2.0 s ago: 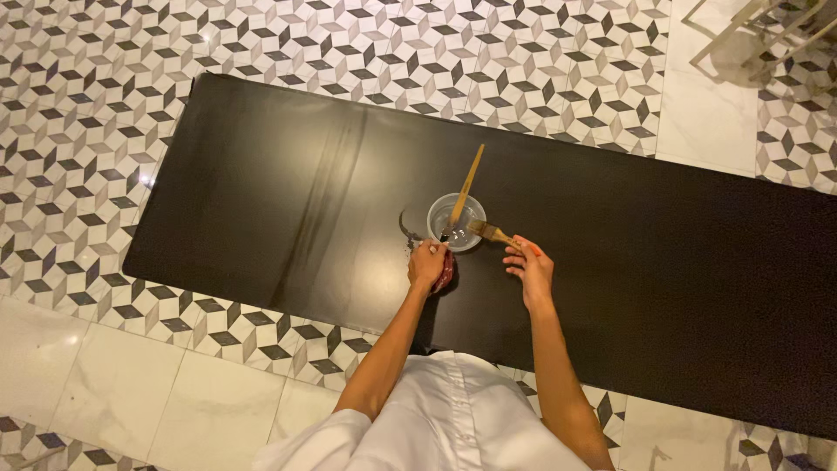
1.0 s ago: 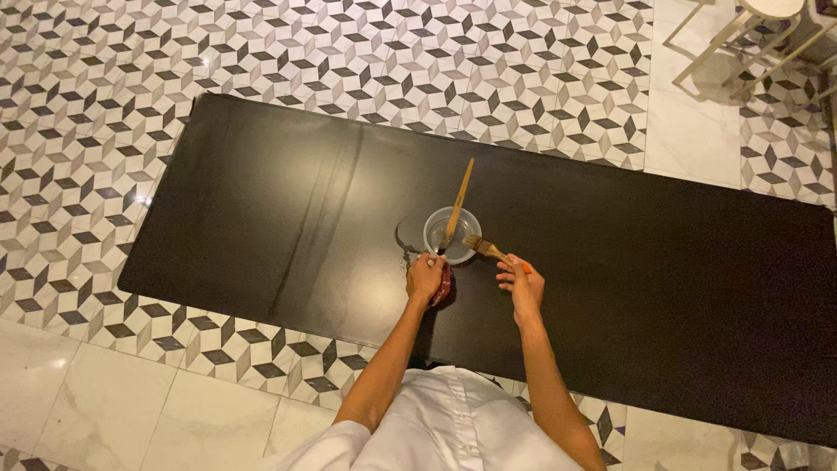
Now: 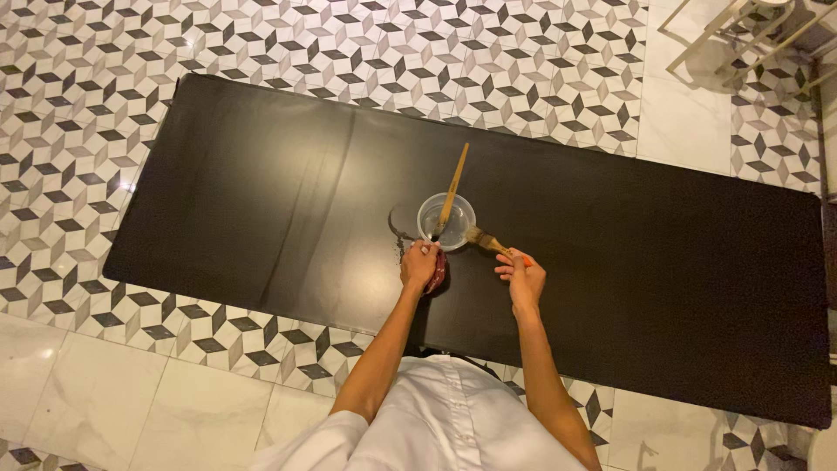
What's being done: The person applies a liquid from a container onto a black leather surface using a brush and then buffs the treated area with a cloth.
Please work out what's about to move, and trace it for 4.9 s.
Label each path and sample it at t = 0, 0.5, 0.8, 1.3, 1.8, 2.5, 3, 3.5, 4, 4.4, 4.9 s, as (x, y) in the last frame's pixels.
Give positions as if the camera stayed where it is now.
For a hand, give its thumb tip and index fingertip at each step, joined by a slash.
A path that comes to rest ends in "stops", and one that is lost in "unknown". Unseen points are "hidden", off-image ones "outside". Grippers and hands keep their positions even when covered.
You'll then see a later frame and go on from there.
flat paintbrush with orange-tipped handle: (500, 249) (504, 246) (482, 253) (478, 257) (479, 260) (491, 258) (455, 191) (419, 134) (383, 83) (367, 78) (366, 74)
dark red patterned cloth: (435, 270) (435, 271) (434, 271) (433, 269) (434, 269) (432, 271) (444, 273) (405, 265) (397, 246) (397, 240) (396, 235)
left hand: (436, 243)/(429, 249) (436, 244)/(428, 249) (436, 243)/(428, 249) (435, 243)/(427, 248) (436, 243)/(428, 247) (436, 245)/(428, 247) (450, 247)/(446, 248) (413, 252)/(407, 239) (413, 244)/(403, 229) (416, 239)/(407, 224) (416, 234)/(407, 217)
right hand: (516, 253)/(509, 249) (520, 258)/(515, 248) (488, 270)/(484, 249) (494, 283)/(485, 263) (499, 288)/(488, 268) (503, 272)/(499, 254) (471, 206)/(466, 190) (435, 139)/(430, 130) (391, 88)/(389, 79) (376, 86)/(370, 73) (374, 79)/(366, 69)

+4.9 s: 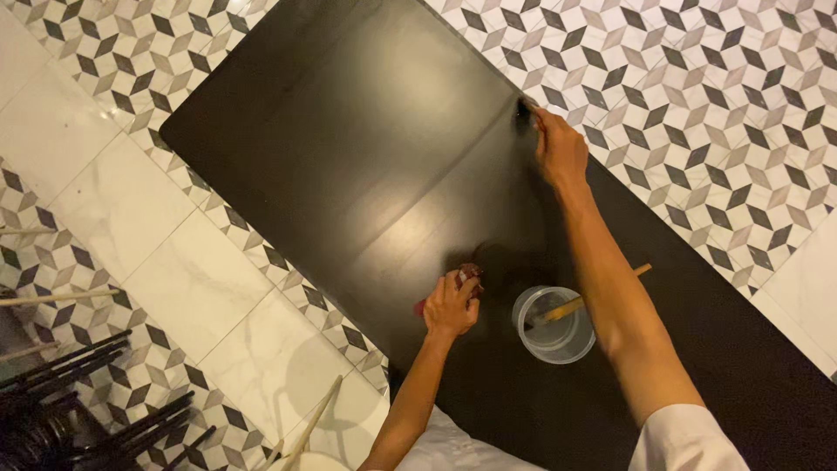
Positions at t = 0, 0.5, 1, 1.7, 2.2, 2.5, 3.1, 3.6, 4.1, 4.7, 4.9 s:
flat paintbrush with orange-tipped handle: (534, 114) (524, 120) (509, 143) (477, 176) (442, 205) (424, 220) (400, 247) (379, 267) (364, 282) (339, 306) (333, 313)
dark red patterned cloth: (452, 288) (454, 288) (454, 289) (448, 294) (442, 295) (439, 299) (457, 286) (464, 281) (459, 285) stops
left hand: (472, 299)/(474, 279) (474, 297)/(475, 278) (473, 297)/(474, 280) (469, 301)/(470, 284) (465, 298)/(465, 283) (467, 300)/(459, 289) (473, 293)/(459, 269) (476, 294)/(472, 278) stops
right hand: (539, 125)/(537, 109) (527, 135)/(526, 121) (513, 160)/(511, 144) (479, 197)/(477, 179) (445, 229)/(443, 209) (428, 246)/(427, 226) (407, 272)/(402, 252) (388, 294)/(385, 277) (371, 307)/(369, 291) (352, 330)/(346, 317) (344, 336)/(337, 317)

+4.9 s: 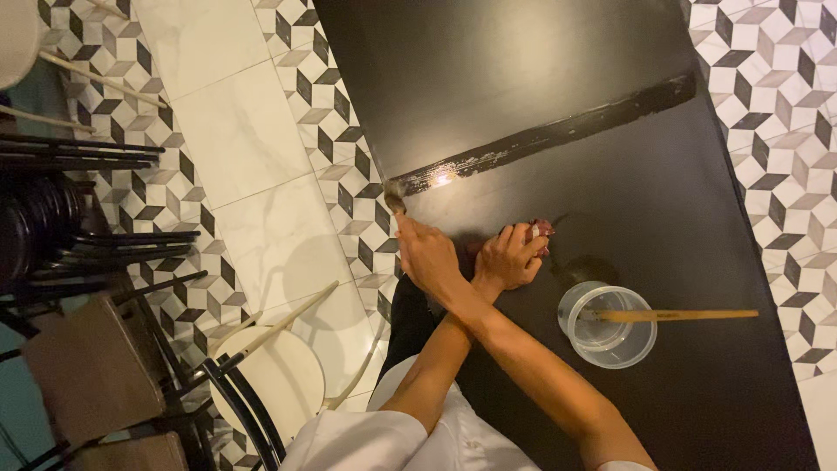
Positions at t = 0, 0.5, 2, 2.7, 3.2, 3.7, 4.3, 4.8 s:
flat paintbrush with orange-tipped handle: (398, 209) (392, 213) (466, 188) (505, 174) (523, 168) (551, 156) (589, 139) (630, 124)
right hand: (400, 237)/(400, 216) (407, 221)/(402, 213) (484, 189)/(477, 187) (526, 176)/(519, 173) (544, 169)/(537, 165) (574, 157)/(569, 154) (611, 142)/(608, 138) (652, 129)/(650, 125)

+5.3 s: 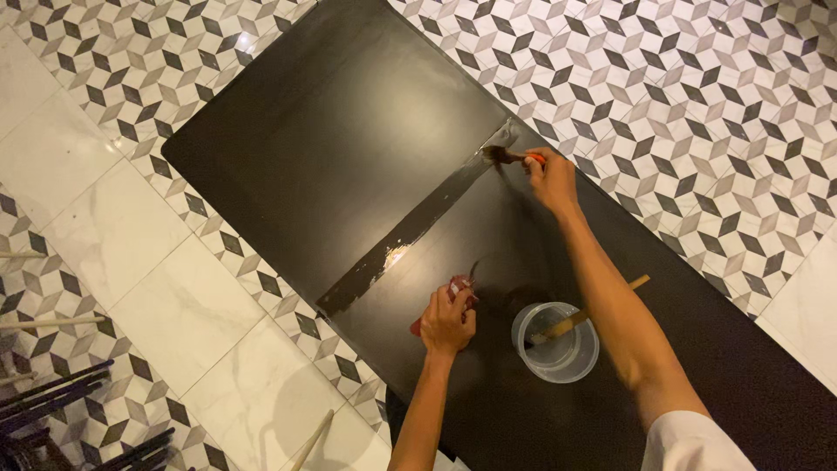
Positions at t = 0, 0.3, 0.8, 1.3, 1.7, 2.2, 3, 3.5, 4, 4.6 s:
flat paintbrush with orange-tipped handle: (513, 157) (528, 145) (548, 131) (553, 137) (544, 144) (524, 163) (482, 192) (457, 219) (426, 247) (397, 281)
right hand: (529, 158)/(529, 153) (542, 149)/(541, 143) (559, 138)/(560, 131) (561, 143)/(563, 135) (551, 152)/(553, 146) (532, 171)/(535, 162) (493, 204)/(494, 193) (468, 232)/(469, 217) (437, 257)/(437, 240) (414, 291)/(409, 276)

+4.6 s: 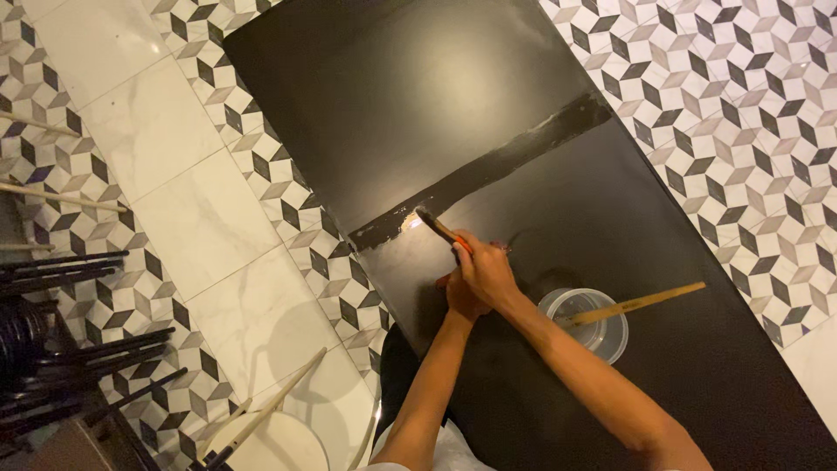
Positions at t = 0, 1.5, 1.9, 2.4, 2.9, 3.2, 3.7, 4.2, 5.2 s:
flat paintbrush with orange-tipped handle: (443, 232) (397, 275) (491, 255) (605, 329) (570, 317) (557, 318) (559, 329) stops
dark red patterned cloth: (468, 271) (492, 263) (471, 259) (464, 279) (452, 300) (446, 305) (459, 323) (441, 307) (376, 253)
left hand: (501, 278)/(488, 252) (502, 274)/(506, 260) (496, 275)/(497, 257) (483, 295)/(487, 277) (470, 316)/(478, 296) (460, 309)/(471, 294) (469, 310)/(493, 287) (440, 293)/(467, 270) (377, 255)/(392, 227)
right hand: (457, 247)/(455, 231) (414, 280)/(408, 269) (515, 270)/(506, 259) (626, 345)/(617, 332) (585, 334)/(587, 325) (570, 338)/(593, 331) (485, 325)/(494, 315) (425, 311)/(449, 298) (373, 274)/(388, 254)

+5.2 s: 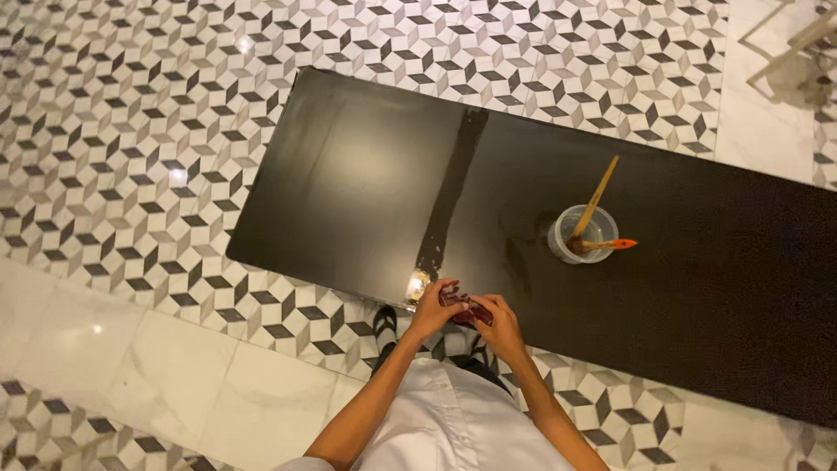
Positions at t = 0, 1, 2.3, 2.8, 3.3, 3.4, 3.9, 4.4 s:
dark red patterned cloth: (464, 306) (427, 315) (426, 306) (425, 287) (434, 251) (435, 241) (446, 199) (463, 157)
left hand: (467, 306)/(455, 280) (420, 325)/(420, 305) (413, 306)/(416, 295) (409, 290)/(415, 279) (417, 252)/(424, 240) (419, 242)/(426, 231) (430, 202)/(437, 190) (450, 161)/(455, 146)
right hand: (477, 320)/(473, 298) (437, 327)/(439, 307) (433, 317)/(438, 298) (430, 299)/(436, 282) (437, 261)/(444, 245) (440, 253)/(446, 237) (450, 208)/(459, 192) (469, 167)/(476, 151)

